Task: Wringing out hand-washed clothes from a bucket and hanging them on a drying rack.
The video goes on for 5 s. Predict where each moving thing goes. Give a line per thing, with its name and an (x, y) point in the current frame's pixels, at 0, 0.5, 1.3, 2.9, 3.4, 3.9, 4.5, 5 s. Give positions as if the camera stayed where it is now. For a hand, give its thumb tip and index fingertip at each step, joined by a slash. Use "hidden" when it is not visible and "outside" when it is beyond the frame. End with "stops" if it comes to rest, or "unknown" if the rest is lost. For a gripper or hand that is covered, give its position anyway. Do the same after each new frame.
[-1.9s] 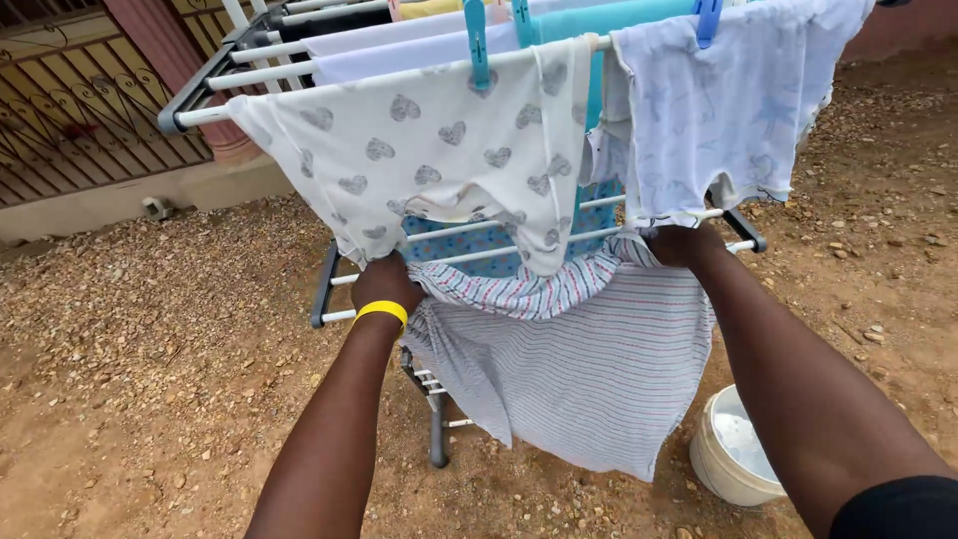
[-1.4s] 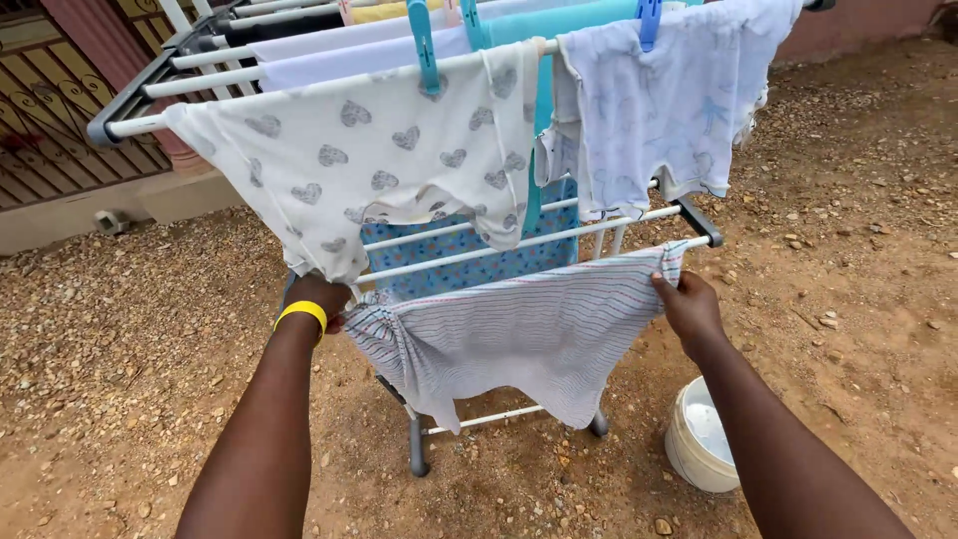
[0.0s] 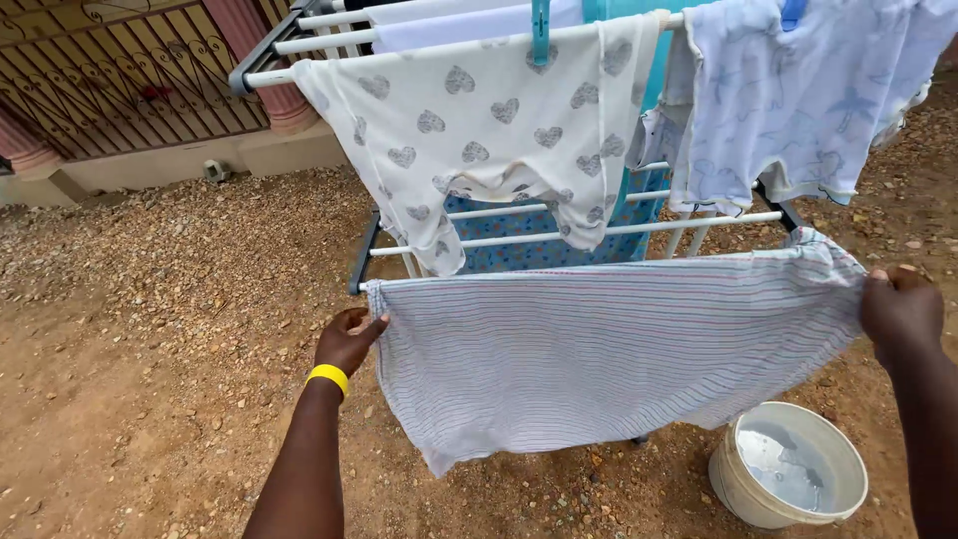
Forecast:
white striped cloth: (591, 347) (559, 345) (557, 356) (621, 427) stops
left hand: (387, 329)/(364, 332) (339, 267)/(346, 280) (353, 285)/(351, 290) unknown
right hand: (871, 268)/(868, 284) (825, 246)/(832, 258) (837, 251)/(833, 252) unknown

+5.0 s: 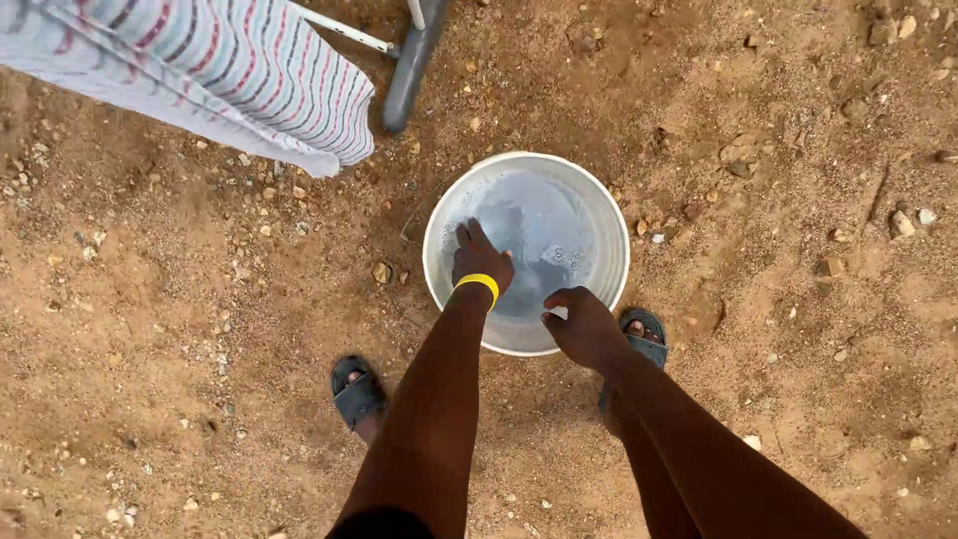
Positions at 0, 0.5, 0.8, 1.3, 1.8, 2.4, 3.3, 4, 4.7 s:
light blue rainbow-print cloth: (521, 243) (555, 295) (551, 271) (559, 260) (535, 272) (557, 282) (534, 266) (508, 356) (543, 307)
left hand: (513, 257)/(496, 237) (543, 281)/(548, 321) (518, 238)/(534, 249) (577, 277)/(559, 268) (534, 257)/(532, 247) (535, 260)/(528, 247) (553, 224)/(542, 219) (542, 284)/(572, 286) (600, 244)/(617, 241)
right hand: (543, 320)/(547, 310) (567, 254)/(542, 272) (531, 278)/(534, 271) (563, 254)/(558, 249) (550, 309)/(571, 269) (553, 274)/(535, 268) (502, 290)/(518, 255) (519, 353)/(475, 366) (510, 320)/(511, 307)

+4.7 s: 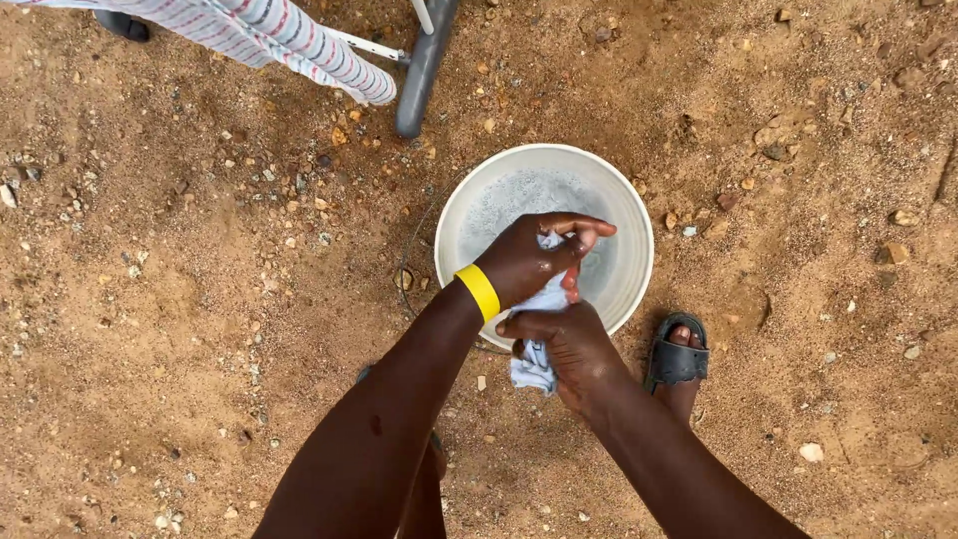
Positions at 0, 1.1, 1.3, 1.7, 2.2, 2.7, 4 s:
light blue rainbow-print cloth: (542, 307) (537, 303) (525, 397) outside hidden hidden hidden
left hand: (598, 237)/(619, 233) (520, 258)/(517, 259) (489, 366)/(479, 302) outside unknown
right hand: (509, 322)/(511, 309) (525, 351)/(567, 275) (546, 399)/(557, 323) outside unknown

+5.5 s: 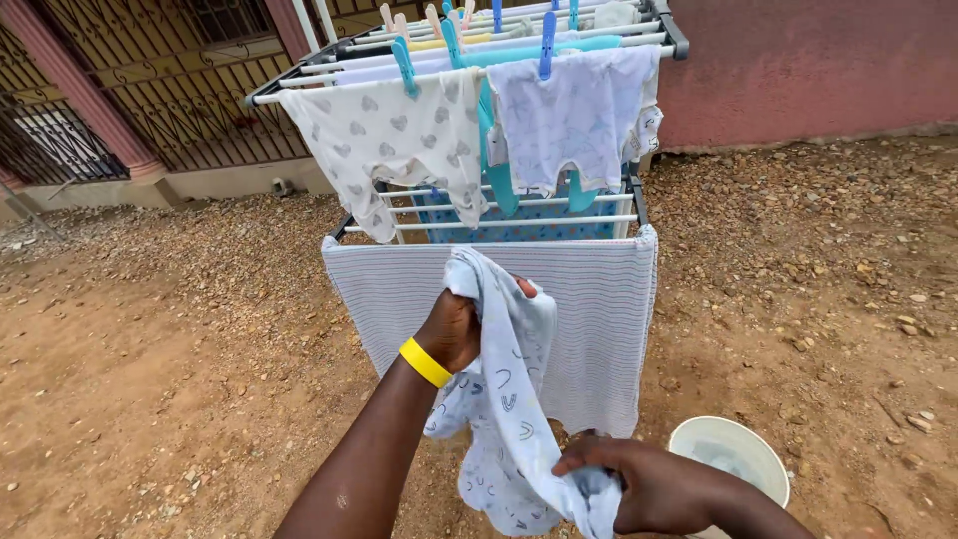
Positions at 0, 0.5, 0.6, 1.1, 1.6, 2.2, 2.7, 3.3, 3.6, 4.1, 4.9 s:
light blue rainbow-print cloth: (509, 397) (482, 403) (492, 428) (535, 399) (569, 417) (564, 372) (569, 315) (523, 208) (503, 248) (444, 229) (444, 234)
left hand: (472, 260)/(521, 283) (469, 338)/(524, 310) (433, 379)/(467, 358) (405, 371)/(413, 359) (455, 346)/(442, 339) (467, 313)/(450, 307) (433, 267)/(433, 256) (406, 200)/(397, 193) (426, 221)/(437, 217) (400, 183)/(422, 184) (399, 182)/(412, 181)
right hand: (603, 506)/(570, 467) (572, 459)/(561, 424) (612, 433)/(596, 411) (687, 304)/(672, 304) (666, 374)/(639, 307) (755, 355)/(774, 315) (714, 256)/(682, 272) (602, 182)/(606, 96) (578, 239)/(582, 219) (494, 226)/(512, 207) (504, 241)/(515, 233)

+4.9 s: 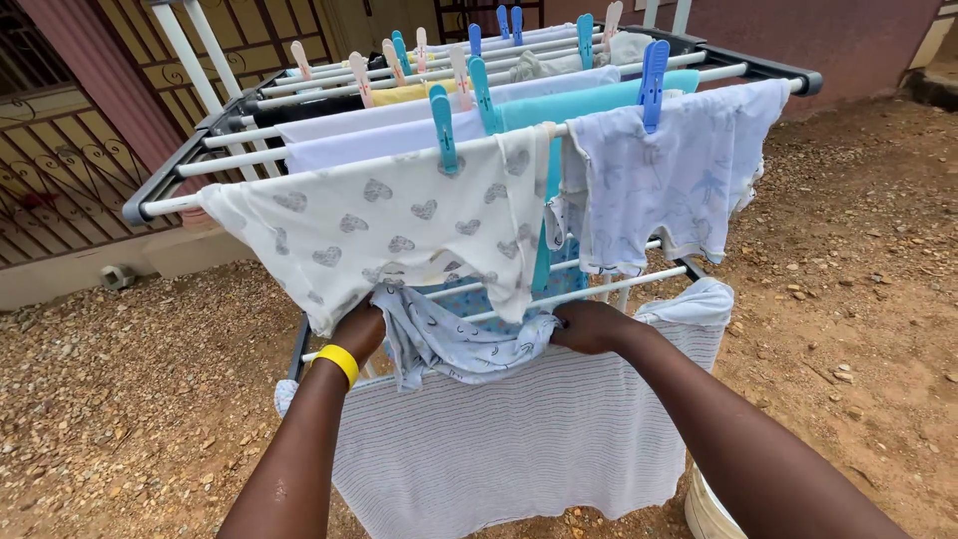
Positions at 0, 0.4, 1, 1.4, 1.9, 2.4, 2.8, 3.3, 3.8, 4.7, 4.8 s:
light blue rainbow-print cloth: (464, 341) (414, 325) (499, 315) (495, 330) (491, 326) (508, 325) (515, 321) (512, 321) (506, 317) (505, 323) (506, 326)
left hand: (389, 285)/(398, 277) (365, 280)/(369, 276) (408, 319)/(414, 302) (420, 285)/(388, 270) (410, 305)/(403, 290) (391, 321)/(368, 320) (360, 323)/(333, 312) (355, 327)/(342, 311) (357, 327)/(340, 310) (345, 367)/(326, 335) (351, 361)/(329, 340)
right hand: (549, 334)/(550, 319) (487, 318)/(477, 304) (624, 249)/(622, 239) (572, 276)/(573, 269) (581, 285)/(582, 269) (628, 281)/(626, 250) (664, 264)/(677, 263) (663, 259)/(667, 245) (664, 279)/(660, 260) (644, 298)/(655, 287) (643, 298)/(655, 288)

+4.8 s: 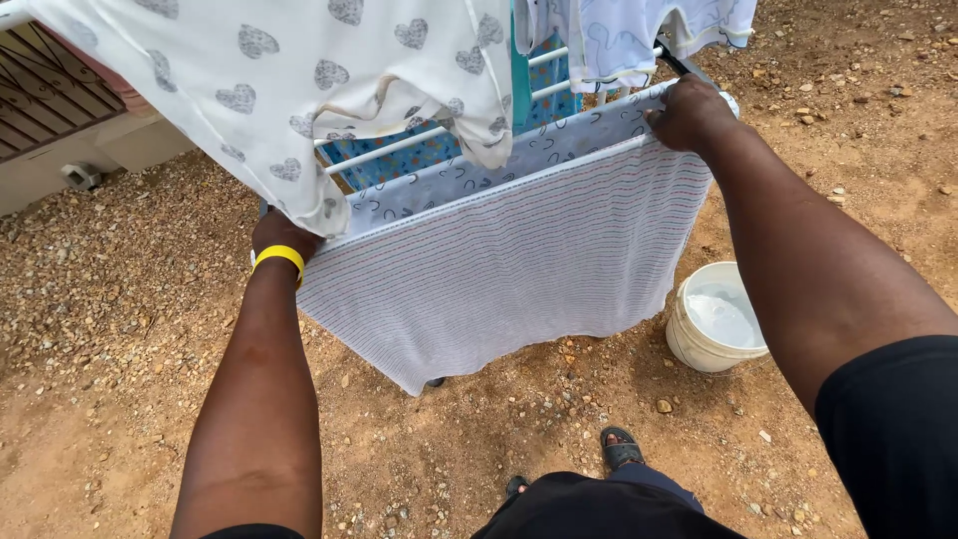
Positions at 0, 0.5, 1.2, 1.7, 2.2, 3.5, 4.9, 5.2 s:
white striped cloth: (509, 269) (509, 269) (509, 269) (517, 251) (517, 253) (521, 251) (451, 285) (451, 285)
left hand: (328, 225)/(300, 205) (299, 223)/(288, 225) (308, 218)/(294, 202) (287, 247)/(269, 254) (273, 268)/(280, 278) (243, 274)/(258, 286) unknown
right hand: (648, 119)/(662, 106) (649, 116)/(665, 101) (648, 114)/(660, 104) (694, 154)/(724, 140) (736, 149)/(726, 160) (754, 96)/(748, 105) (942, 526)/outside outside

